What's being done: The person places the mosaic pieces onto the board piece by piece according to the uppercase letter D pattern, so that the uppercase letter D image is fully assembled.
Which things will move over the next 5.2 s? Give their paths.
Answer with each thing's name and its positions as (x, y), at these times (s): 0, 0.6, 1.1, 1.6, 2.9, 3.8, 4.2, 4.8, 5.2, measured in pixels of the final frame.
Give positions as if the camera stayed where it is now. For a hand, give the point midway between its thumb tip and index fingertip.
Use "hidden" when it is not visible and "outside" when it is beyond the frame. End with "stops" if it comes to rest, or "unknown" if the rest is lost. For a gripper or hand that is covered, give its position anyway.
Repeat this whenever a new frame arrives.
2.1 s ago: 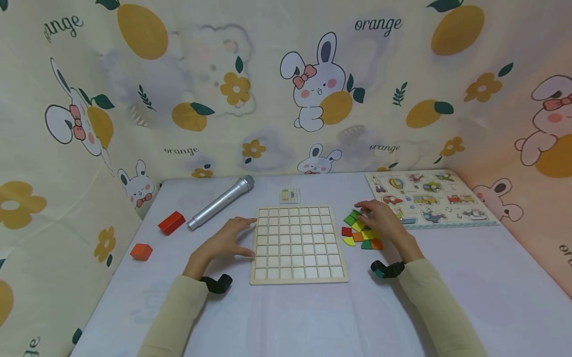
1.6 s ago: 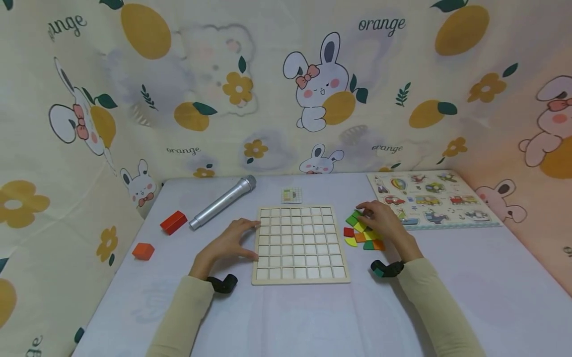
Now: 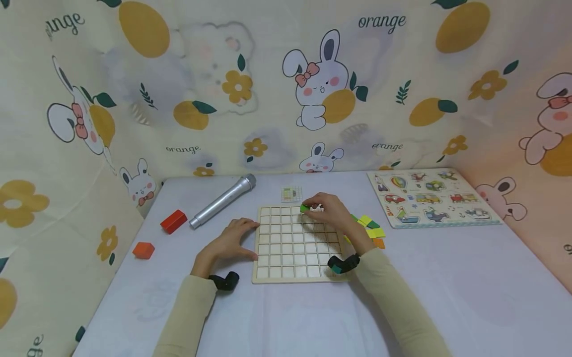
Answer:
light green square tile: (305, 209) (278, 220) stops
light green square tile: (351, 219) (351, 219) (351, 219) (351, 219) (352, 218) (294, 212) (285, 217) stops
right hand: (309, 210) (282, 220) (280, 221) (290, 214) (354, 220) (299, 213) (291, 218) (292, 218) (315, 217)

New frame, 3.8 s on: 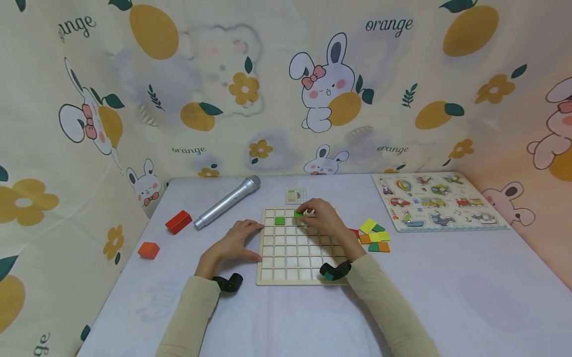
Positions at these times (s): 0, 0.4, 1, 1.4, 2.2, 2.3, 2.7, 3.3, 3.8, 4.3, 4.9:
yellow quarter-circle tile: (369, 223) (369, 223) (369, 223) (369, 223) (369, 223) (370, 223) (369, 222) (350, 211) (308, 214) (300, 221) (300, 221)
right hand: (303, 215) (295, 220) (297, 220) (319, 219) (375, 225) (376, 225) (374, 223) (354, 212) (314, 214) (306, 220) (307, 221)

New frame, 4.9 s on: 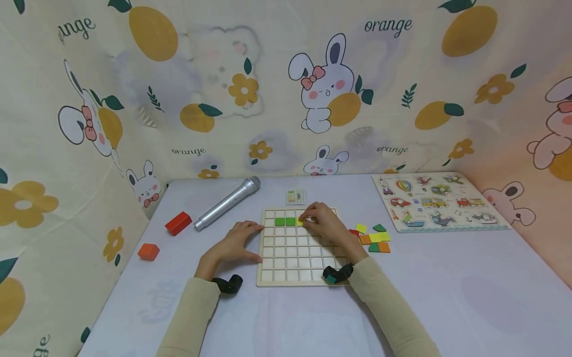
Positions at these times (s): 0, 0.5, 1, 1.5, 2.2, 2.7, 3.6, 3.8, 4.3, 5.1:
dark green quarter-circle tile: (379, 228) (379, 228) (379, 228) (378, 227) (365, 216) (327, 218) (311, 231) stops
right hand: (307, 222) (334, 216) (378, 222) (382, 227) (364, 215) (333, 217) (315, 228) (316, 229) (345, 226) (355, 233)

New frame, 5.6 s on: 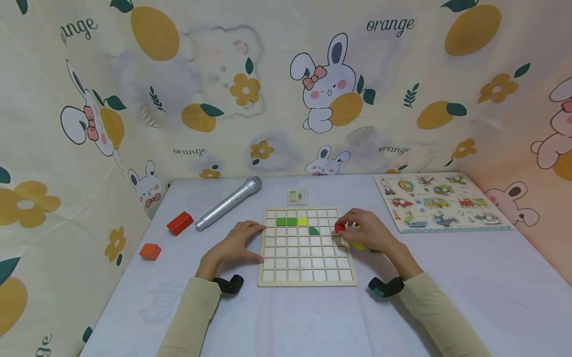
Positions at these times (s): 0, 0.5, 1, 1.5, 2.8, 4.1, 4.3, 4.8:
red square tile: (340, 228) (318, 238) stops
dark green quarter-circle tile: (374, 250) (374, 250) (374, 250) (374, 250) (375, 246) (363, 245) (351, 240) (321, 248)
right hand: (343, 230) (321, 240) (322, 243) (322, 242) (376, 248) (369, 244) (356, 242) (325, 252)

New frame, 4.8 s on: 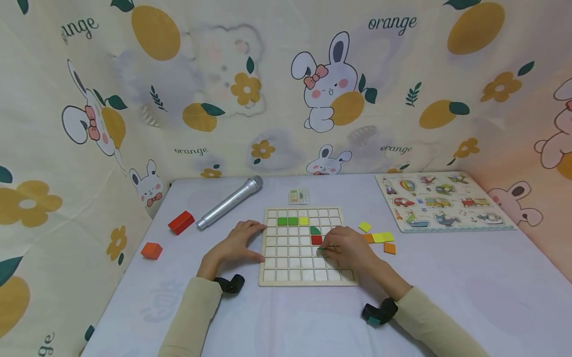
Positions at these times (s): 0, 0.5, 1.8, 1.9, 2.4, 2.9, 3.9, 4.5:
yellow quarter-circle tile: hidden hidden (358, 243) (358, 243) (351, 243) (314, 255) (305, 262) (306, 260)
right hand: (326, 252) (324, 254) (365, 244) (364, 246) (356, 243) (322, 252) (312, 263) (322, 249)

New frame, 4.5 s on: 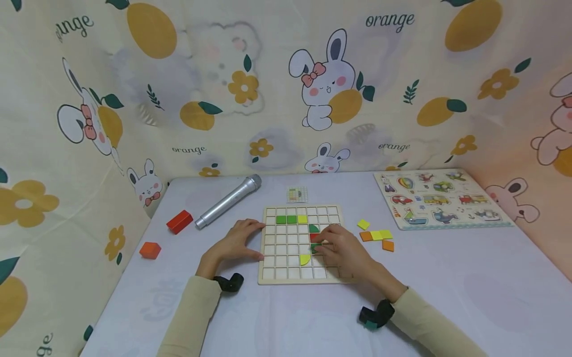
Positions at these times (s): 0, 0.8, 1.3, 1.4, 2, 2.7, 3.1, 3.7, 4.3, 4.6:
orange square tile: (366, 236) (366, 236) (365, 235) (365, 235) (360, 234) (299, 257) (293, 260) stops
right hand: (320, 247) (368, 238) (368, 236) (368, 236) (363, 237) (303, 257) (296, 262) (301, 260) (352, 238) (381, 236)

